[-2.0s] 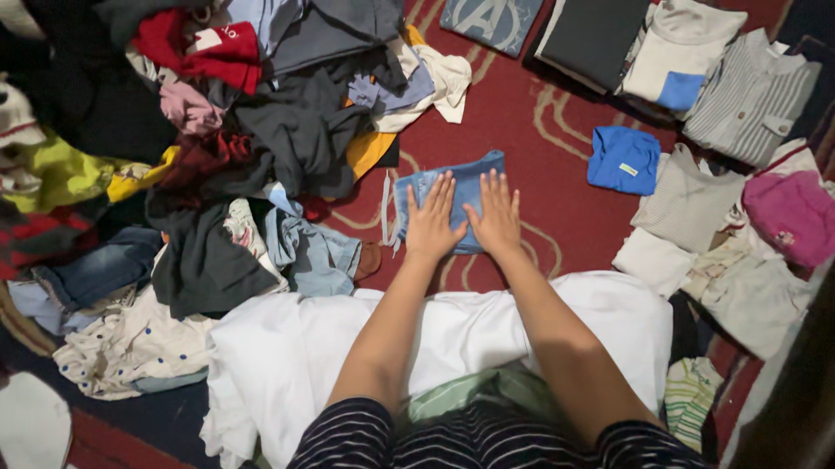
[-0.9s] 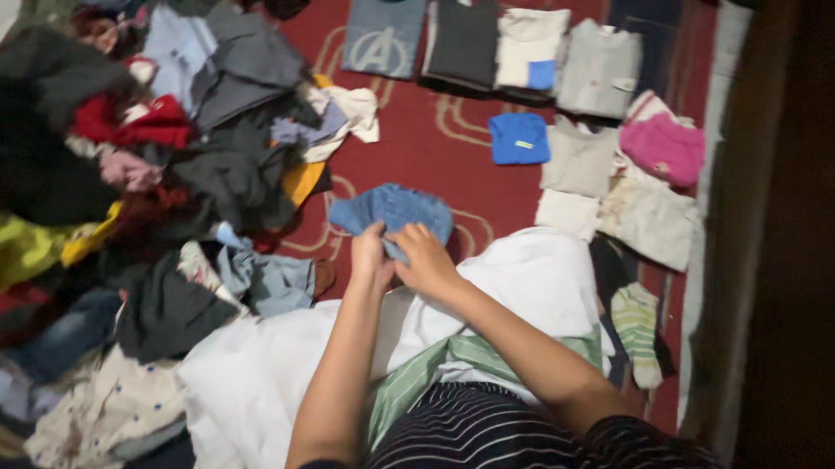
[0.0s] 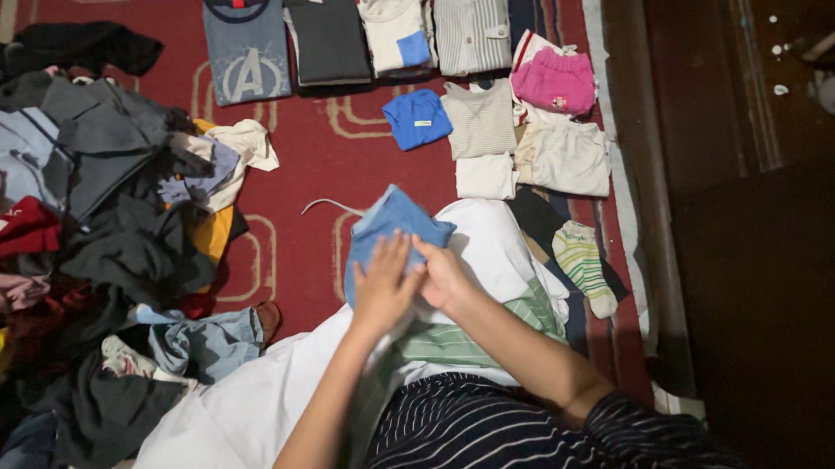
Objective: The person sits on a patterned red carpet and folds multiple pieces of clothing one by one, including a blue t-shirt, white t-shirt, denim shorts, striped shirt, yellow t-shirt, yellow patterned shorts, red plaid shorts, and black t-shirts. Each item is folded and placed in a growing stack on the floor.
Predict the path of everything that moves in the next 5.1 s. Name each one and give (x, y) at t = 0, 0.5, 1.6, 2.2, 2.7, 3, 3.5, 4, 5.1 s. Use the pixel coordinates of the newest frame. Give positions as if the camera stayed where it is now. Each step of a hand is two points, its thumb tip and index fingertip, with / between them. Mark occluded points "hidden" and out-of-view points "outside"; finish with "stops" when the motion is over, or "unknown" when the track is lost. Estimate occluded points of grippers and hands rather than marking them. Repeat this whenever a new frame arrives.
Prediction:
blue denim shorts: (391, 241) (366, 228) (282, 72) (248, 92) (418, 45) outside outside outside (265, 15)
left hand: (415, 269)/(398, 237) (304, 242)/(331, 224) (348, 215)/(327, 194) (307, 201)/(292, 173) (380, 205)/(352, 186) (371, 203)/(344, 184) (393, 239)/(368, 215) (397, 237)/(371, 213) (185, 282)/(181, 279)
right hand: (415, 234)/(401, 233) (414, 242)/(397, 234) (392, 131)/(382, 124) (363, 138)/(353, 136) (488, 102)/(477, 93) (540, 40)/(526, 32) outside (421, 8)/(414, 5) (357, 261)/(351, 259)

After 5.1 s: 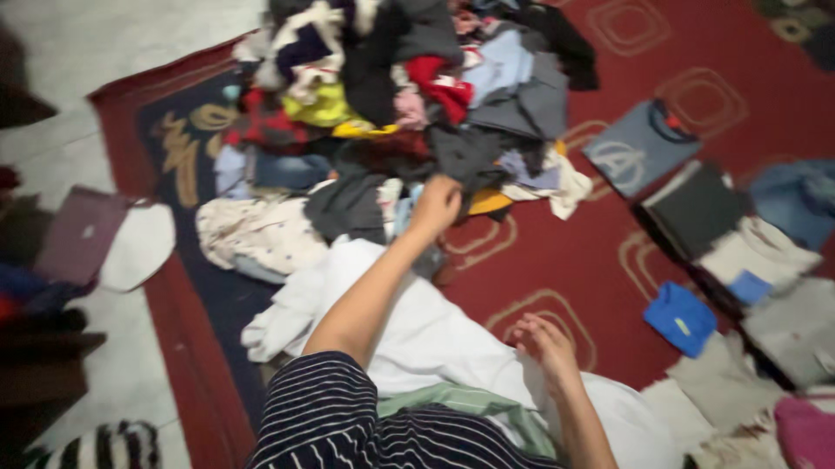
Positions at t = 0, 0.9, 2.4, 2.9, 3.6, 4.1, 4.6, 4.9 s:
navy and cream striped vest: (307, 42) (421, 73) (636, 326) (596, 272) (593, 280) (581, 269) (578, 273) (577, 283)
left hand: (457, 196)/(457, 191) (405, 63)/(391, 54) (548, 241)/(553, 230) (504, 302)/(517, 293) (495, 288)/(496, 289) (497, 256)/(494, 257) (485, 259)/(481, 258) (494, 262)/(489, 252)
right hand: (532, 322)/(525, 313) (472, 233)/(504, 196) (769, 318)/(776, 305) (622, 367)/(625, 339) (642, 382)/(639, 375) (644, 329)/(641, 331) (636, 344)/(632, 339) (637, 341)/(639, 344)

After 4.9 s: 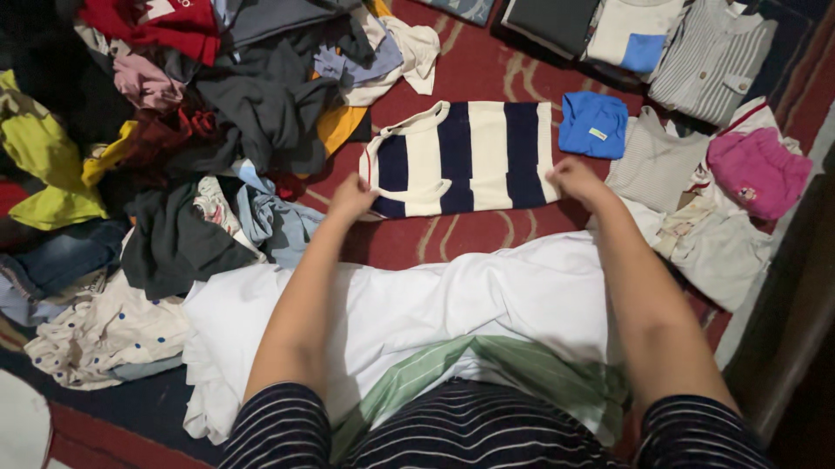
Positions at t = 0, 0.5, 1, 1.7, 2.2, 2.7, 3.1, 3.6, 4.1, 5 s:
navy and cream striped vest: (459, 159) (457, 174) (459, 190) (461, 185) (409, 184) (410, 186) (406, 187) (423, 203) (445, 225) (592, 208)
left hand: (375, 192)/(363, 185) (381, 139)/(383, 139) (377, 185)/(382, 174) (412, 188)/(395, 154) (388, 171)/(390, 159) (414, 191)/(408, 165) (419, 195)/(398, 173) (359, 187)/(418, 161) (381, 207)/(439, 180) (454, 195)/(438, 181)
right hand: (547, 172)/(552, 172) (529, 121)/(521, 109) (553, 188)/(544, 175) (529, 166)/(541, 154) (427, 155)/(430, 141) (418, 189)/(425, 161) (429, 181)/(446, 169) (390, 265)/(394, 229) (419, 300)/(428, 277) (617, 205)/(602, 192)

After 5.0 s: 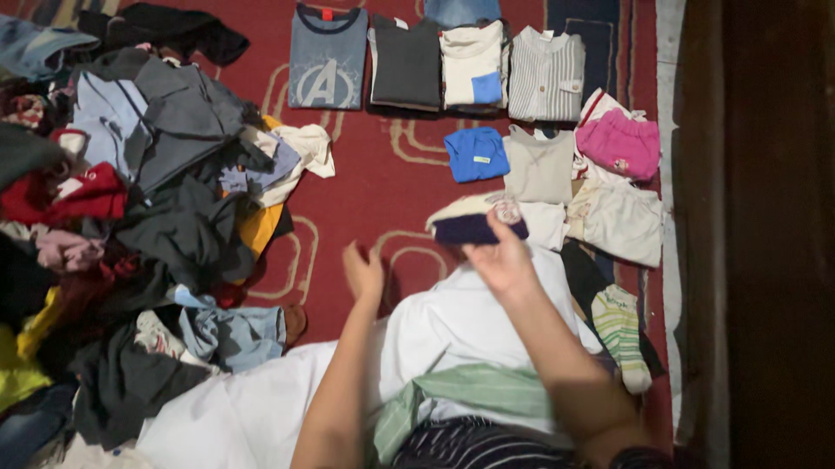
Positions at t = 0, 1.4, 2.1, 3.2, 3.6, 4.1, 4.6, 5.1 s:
navy and cream striped vest: (478, 220) (464, 87) stops
lime-yellow bear t-shirt: (16, 371) (16, 371) outside (360, 299) (382, 291) (368, 304) (349, 304) (317, 309)
left hand: (373, 250)/(357, 243) (378, 280)/(349, 261) (39, 349)/outside (315, 317)/(307, 298) (295, 308)/(282, 285) (334, 302)/(326, 287) (302, 302)/(303, 280) (304, 310)/(309, 280)
right hand: (493, 211)/(480, 205) (440, 146)/(440, 148) (206, 357)/(195, 341) (391, 245)/(392, 243) (421, 263)/(427, 258) (366, 300)/(360, 238) (386, 281)/(383, 268) (340, 301)/(364, 274)

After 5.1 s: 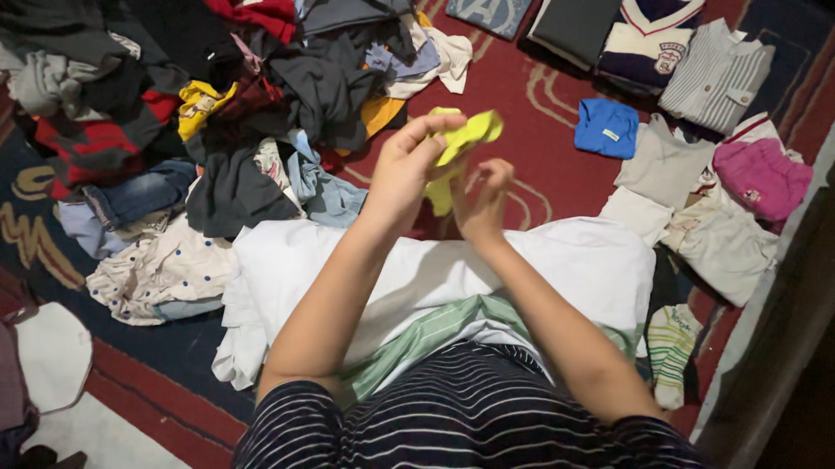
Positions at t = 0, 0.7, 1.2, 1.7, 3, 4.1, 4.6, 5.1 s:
lime-yellow bear t-shirt: (457, 150) (473, 133) (520, 95) (482, 144) (485, 157) (480, 181) (466, 177) (442, 174)
left hand: (446, 145)/(462, 122) (405, 91)/(409, 72) (437, 155)/(444, 153) (427, 190)/(433, 183) (425, 186)/(407, 181) (419, 162)/(415, 155) (441, 175)/(434, 155) (422, 180)/(417, 171)
right hand: (446, 179)/(478, 165) (566, 104)/(559, 94) (585, 160)/(582, 154) (537, 177)/(537, 174) (546, 193)/(553, 200) (534, 186)/(555, 185) (514, 177)/(527, 169) (472, 157)/(473, 148)

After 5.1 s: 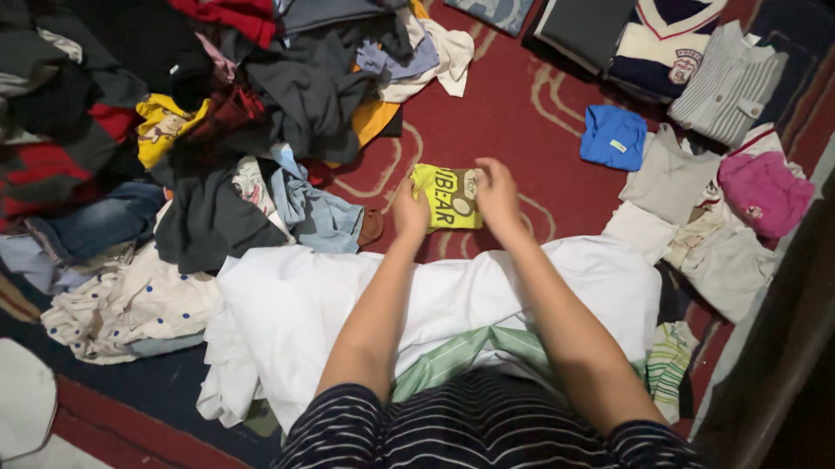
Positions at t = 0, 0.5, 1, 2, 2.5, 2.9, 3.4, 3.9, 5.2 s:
lime-yellow bear t-shirt: (447, 197) (448, 197) (504, 196) (688, 37) (681, 31) stops
yellow patterned shorts: (167, 125) (167, 125) (167, 125) (167, 125) (167, 125) (167, 125) (97, 119) (405, 239) (498, 157)
red plaid shorts: (232, 115) (232, 115) (232, 115) (232, 115) (232, 115) (232, 115) (232, 129) (252, 184) (252, 184)
left hand: (421, 191)/(414, 180) (446, 210)/(442, 179) (469, 196)/(473, 178) (615, 286)/(619, 279) (620, 293)/(620, 289) (242, 151)/(210, 130) (40, 112)/(56, 114) (344, 176)/(352, 132) (474, 127)/(486, 89)
right hand: (477, 171)/(478, 161) (465, 197)/(487, 178) (488, 226)/(506, 213) (689, 72)/(687, 64) (606, 103)/(624, 96) (425, 189)/(423, 172) (385, 203)/(378, 191) (431, 221)/(429, 184) (521, 131)/(529, 103)

